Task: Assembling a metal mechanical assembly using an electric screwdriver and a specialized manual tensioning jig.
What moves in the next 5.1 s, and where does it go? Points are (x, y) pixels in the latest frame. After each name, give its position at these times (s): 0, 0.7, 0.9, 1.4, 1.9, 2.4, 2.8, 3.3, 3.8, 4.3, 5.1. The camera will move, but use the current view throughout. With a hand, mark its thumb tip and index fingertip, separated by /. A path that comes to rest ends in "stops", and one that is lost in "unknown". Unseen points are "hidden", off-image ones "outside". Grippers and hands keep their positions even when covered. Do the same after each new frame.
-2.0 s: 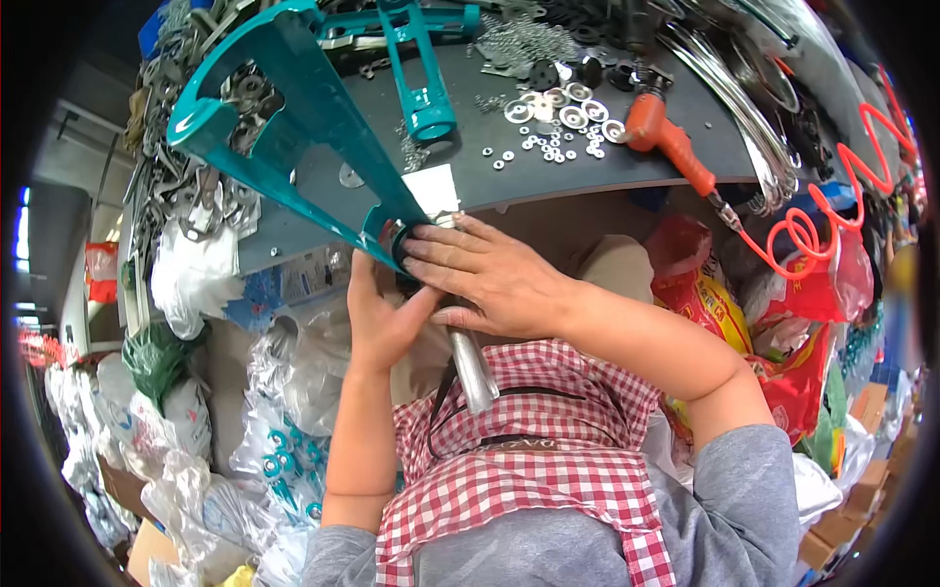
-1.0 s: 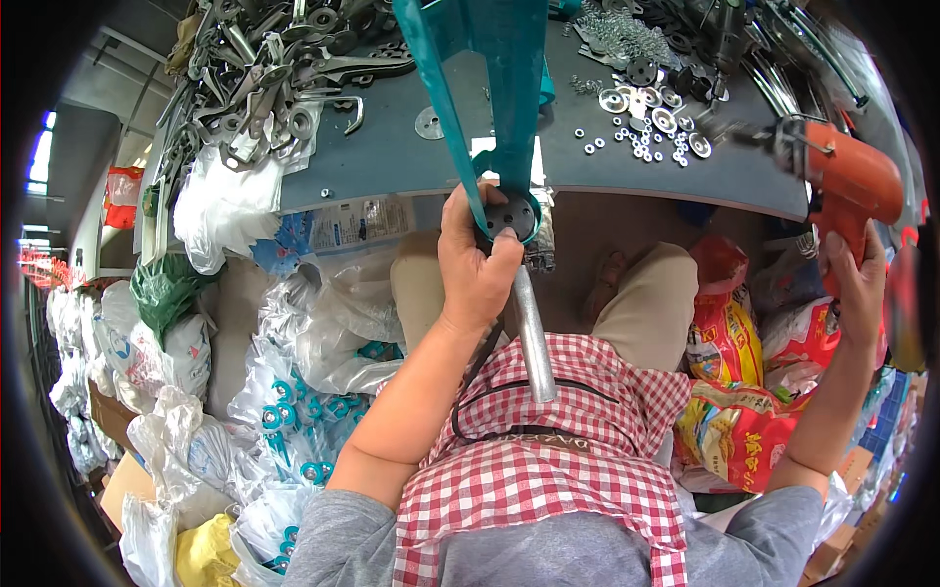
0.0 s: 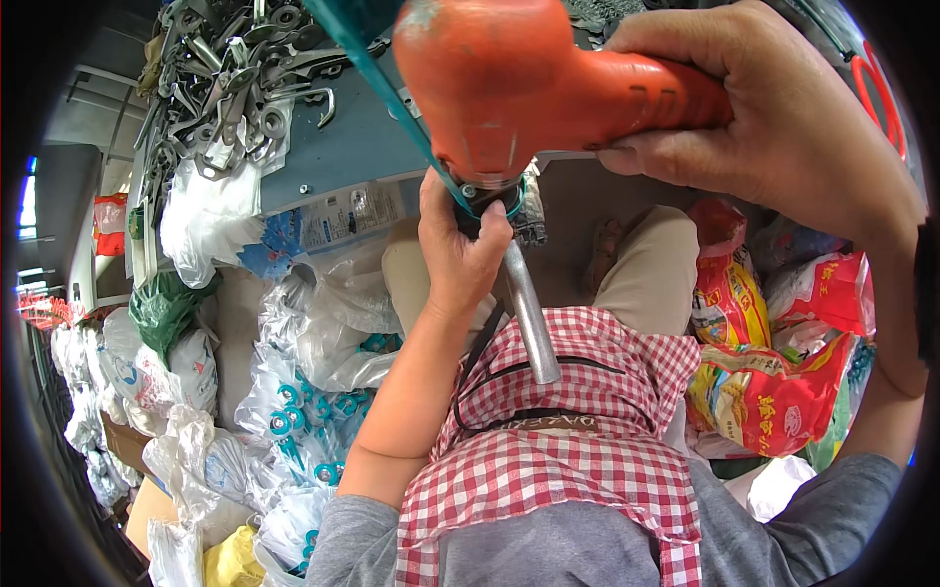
teal caulking gun frame with metal handle: (404, 106) (433, 164) (430, 158) (348, 24) (330, 27) (346, 31) (399, 48) (398, 57) (396, 63) (358, 127) (385, 82)
orange pneumatic screwdriver: (521, 88) (480, 79) (464, 86) (457, 100) (456, 99) (467, 95) (644, 46) (741, 89) (790, 115) (790, 115) (743, 101)
left hand: (489, 215)/(463, 162) (91, 204)/outside (138, 216)/outside (300, 35)/outside (399, 86)/outside (479, 46)/outside (525, 127)/(453, 13) (483, 169)/(487, 71) (423, 265)/(497, 89) (546, 166)/(450, 98) (487, 184)/(457, 94)
right hand: (660, 167)/(629, 90) (648, 150)/(623, 89) (657, 143)/(632, 86) (682, 127)/(658, 75) (701, 119)/(677, 72) (728, 127)/(703, 81) (761, 125)/(739, 80) (751, 114)/(762, 88) (436, 428)/(411, 385) (401, 408)/(438, 388) (748, 126)/(760, 104)

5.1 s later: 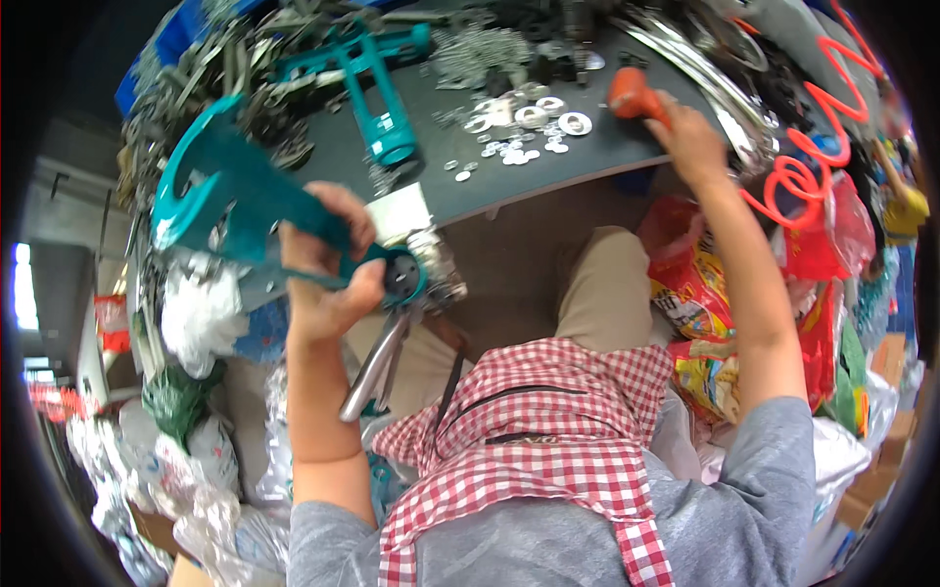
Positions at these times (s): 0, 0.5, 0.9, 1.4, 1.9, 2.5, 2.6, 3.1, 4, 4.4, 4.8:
teal caulking gun frame with metal handle: (286, 213) (295, 208) (272, 212) (272, 209) (356, 198) (270, 216) (255, 217) (235, 237) (327, 145) (335, 300) (292, 224)
orange pneumatic screwdriver: (637, 100) (490, 151) (379, 186) (349, 200) (387, 182) (373, 217) (365, 221) (325, 232) (401, 253) (334, 281) (626, 72)
left hand: (377, 268)/(339, 206) (387, 264)/(356, 201) (411, 300)/(315, 167) (418, 314)/(366, 252) (426, 306)/(383, 258) (422, 303)/(369, 267) (418, 305)/(372, 278) (421, 307)/(378, 278) (349, 199)/(261, 127) (299, 199)/(295, 118) (372, 260)/(349, 204)
right hand: (653, 121)/(661, 95) (567, 221)/(550, 168) (458, 228)/(466, 173) (427, 238)/(453, 187) (444, 231)/(461, 176) (473, 234)/(435, 179) (462, 253)/(433, 193) (436, 239)/(447, 208) (405, 286)/(449, 240) (365, 286)/(404, 240) (634, 118)/(628, 80)

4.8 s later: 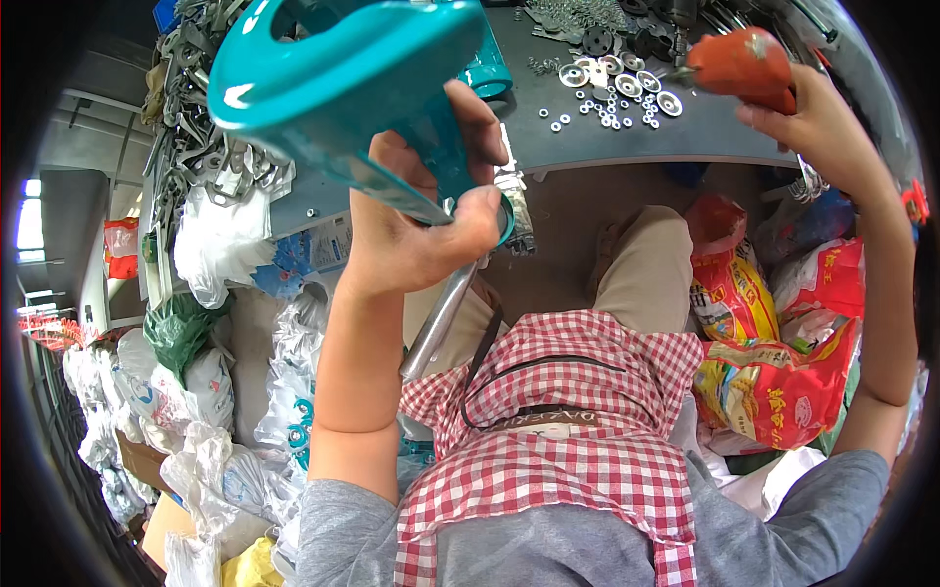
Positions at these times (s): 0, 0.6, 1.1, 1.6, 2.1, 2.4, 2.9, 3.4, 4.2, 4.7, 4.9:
teal caulking gun frame with metal handle: (389, 125) (399, 86) (359, 154) (233, 425) (190, 343) (192, 326) (214, 319) (248, 211) (385, 114) (393, 104) (394, 117)
orange pneumatic screwdriver: (746, 70) (745, 105) (756, 113) stops
long steel plunger rod: hidden hidden hidden (518, 310) (504, 323) (499, 315) (478, 276) (246, 204) (414, 137) (426, 128) (426, 136)
round metal plunger disc: hidden hidden hidden hidden hidden hidden (674, 106) (674, 106) (669, 105) outside outside
left hand: (484, 187)/(470, 116) (444, 249)/(492, 118) (497, 206)/(446, 118) unknown
right hand: (748, 115)/(742, 78) (736, 128)/(748, 100) (441, 418)/(453, 400) (567, 296)/(563, 268) (657, 286)/(640, 300) (661, 298)/(655, 302) (649, 283)/(651, 291) (634, 225)/(630, 215) (657, 123)/(669, 96) (532, 60)/(501, 21) (467, 52)/(410, 12)

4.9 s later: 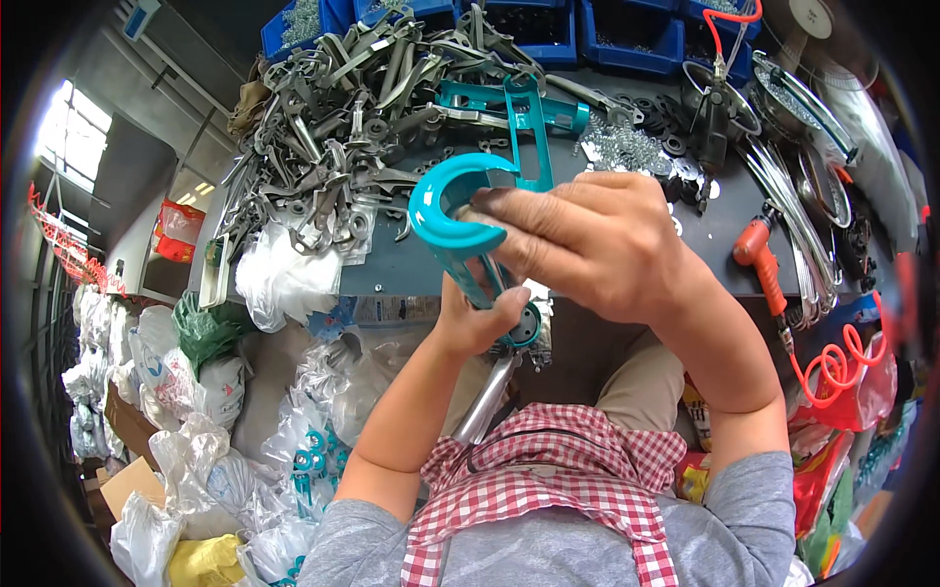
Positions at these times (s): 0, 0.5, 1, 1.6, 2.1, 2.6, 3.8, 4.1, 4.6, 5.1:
teal caulking gun frame with metal handle: (473, 257) (479, 266) (486, 256) (500, 233) (497, 231) (494, 241) (466, 252) (424, 370) (304, 433) (508, 332)
long steel plunger rod: (492, 276) (495, 275) (498, 269) hidden hidden (503, 252) (486, 274) (457, 368) (299, 434) (514, 313)
round metal plunger disc: (470, 217) (470, 235) (480, 226) hidden hidden (493, 208) (442, 216) (388, 385) (158, 442) (390, 437)
black pneumatic nut driver: (715, 135) (715, 135) (736, 92) (467, 1) (435, 30) hidden (743, 184) (736, 167) (659, 158) (659, 158)
left hand: (522, 297)/(509, 220) (521, 299)/(511, 247) (523, 293)/(514, 247) (534, 284)/(531, 239) (531, 281)/(529, 239) (525, 284)/(527, 236) (512, 296)/(506, 236) (478, 389)/(460, 334) (236, 464)/(208, 416) (411, 394)/(391, 346)
right hand: (530, 250)/(503, 223) (706, 125)/(734, 119) (733, 47)/(717, 52) unknown

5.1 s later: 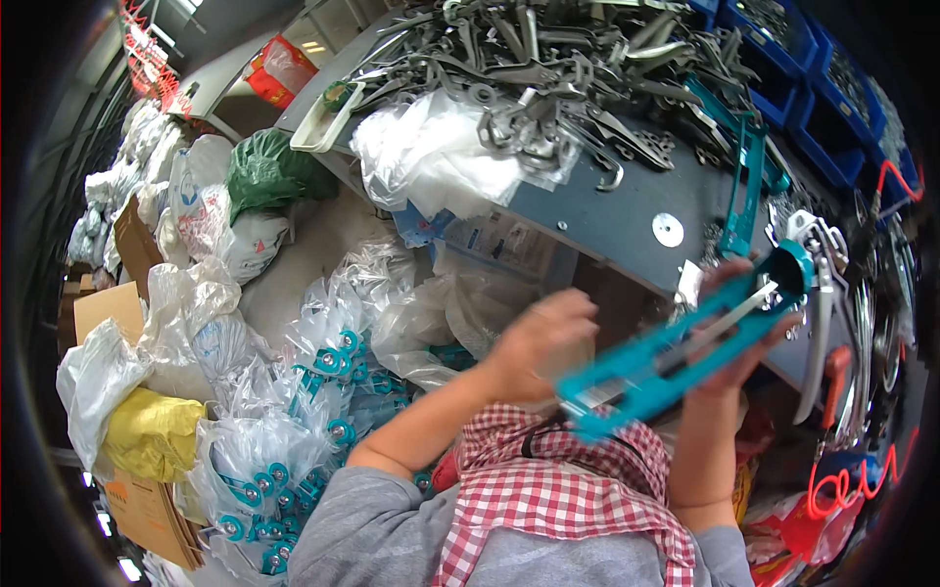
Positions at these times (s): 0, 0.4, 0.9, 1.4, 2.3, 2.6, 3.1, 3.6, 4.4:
teal caulking gun frame with metal handle: (698, 345) (713, 364) (721, 349) (702, 342) (658, 379) (628, 419) (598, 403) (628, 377) (611, 332)
long steel plunger rod: (712, 330) (714, 368) (722, 353) (703, 348) (655, 386) hidden hidden hidden hidden
round metal plunger disc: (603, 426) (658, 427) (658, 415) (647, 425) (641, 492) hidden hidden hidden hidden
clear plastic bag: hidden hidden hidden (408, 149) (537, 334) (554, 365) (510, 296) (676, 258) (643, 289)
left hand: (561, 361)/(565, 301) (351, 104)/(328, 96) (323, 137)/(315, 149) (363, 148)/(370, 150) (567, 357)/(561, 347) (534, 293)/(528, 298) (600, 346)/(610, 333) (598, 311)/(608, 277) (532, 431)/(540, 399)
right hand: (791, 324)/(747, 253) (776, 317)/(743, 279) (779, 307)/(749, 275) (760, 288)/(722, 261) (667, 360)/(639, 345) (619, 439)/(619, 374) (561, 370)/(566, 338) (637, 323)/(601, 319) (640, 275)/(596, 275)

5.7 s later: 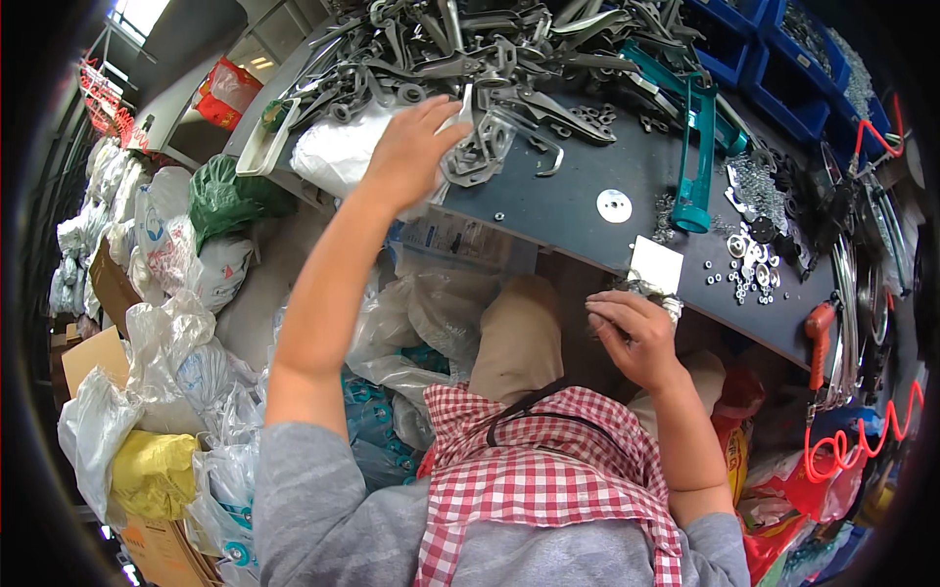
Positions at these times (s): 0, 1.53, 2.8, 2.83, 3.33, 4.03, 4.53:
metal trigger handle assembly: hidden (564, 280) (545, 287) (558, 273) (687, 270) (679, 293) (677, 297)
small metal spring: hidden hidden (732, 238) (713, 256) (690, 322) (676, 337) (673, 339)
left hand: (436, 149)/(457, 125) (583, 327)/(589, 287) (532, 329)/(553, 283) (548, 320)/(563, 272) (677, 332)/(680, 301) (679, 349)/(679, 319) (674, 348)/(678, 322)
right hand: (598, 320)/(597, 307) (609, 382)/(604, 335) (724, 249)/(717, 244) (710, 269)/(701, 263) (694, 336)/(684, 328) (671, 362)/(683, 340) (666, 362)/(680, 341)

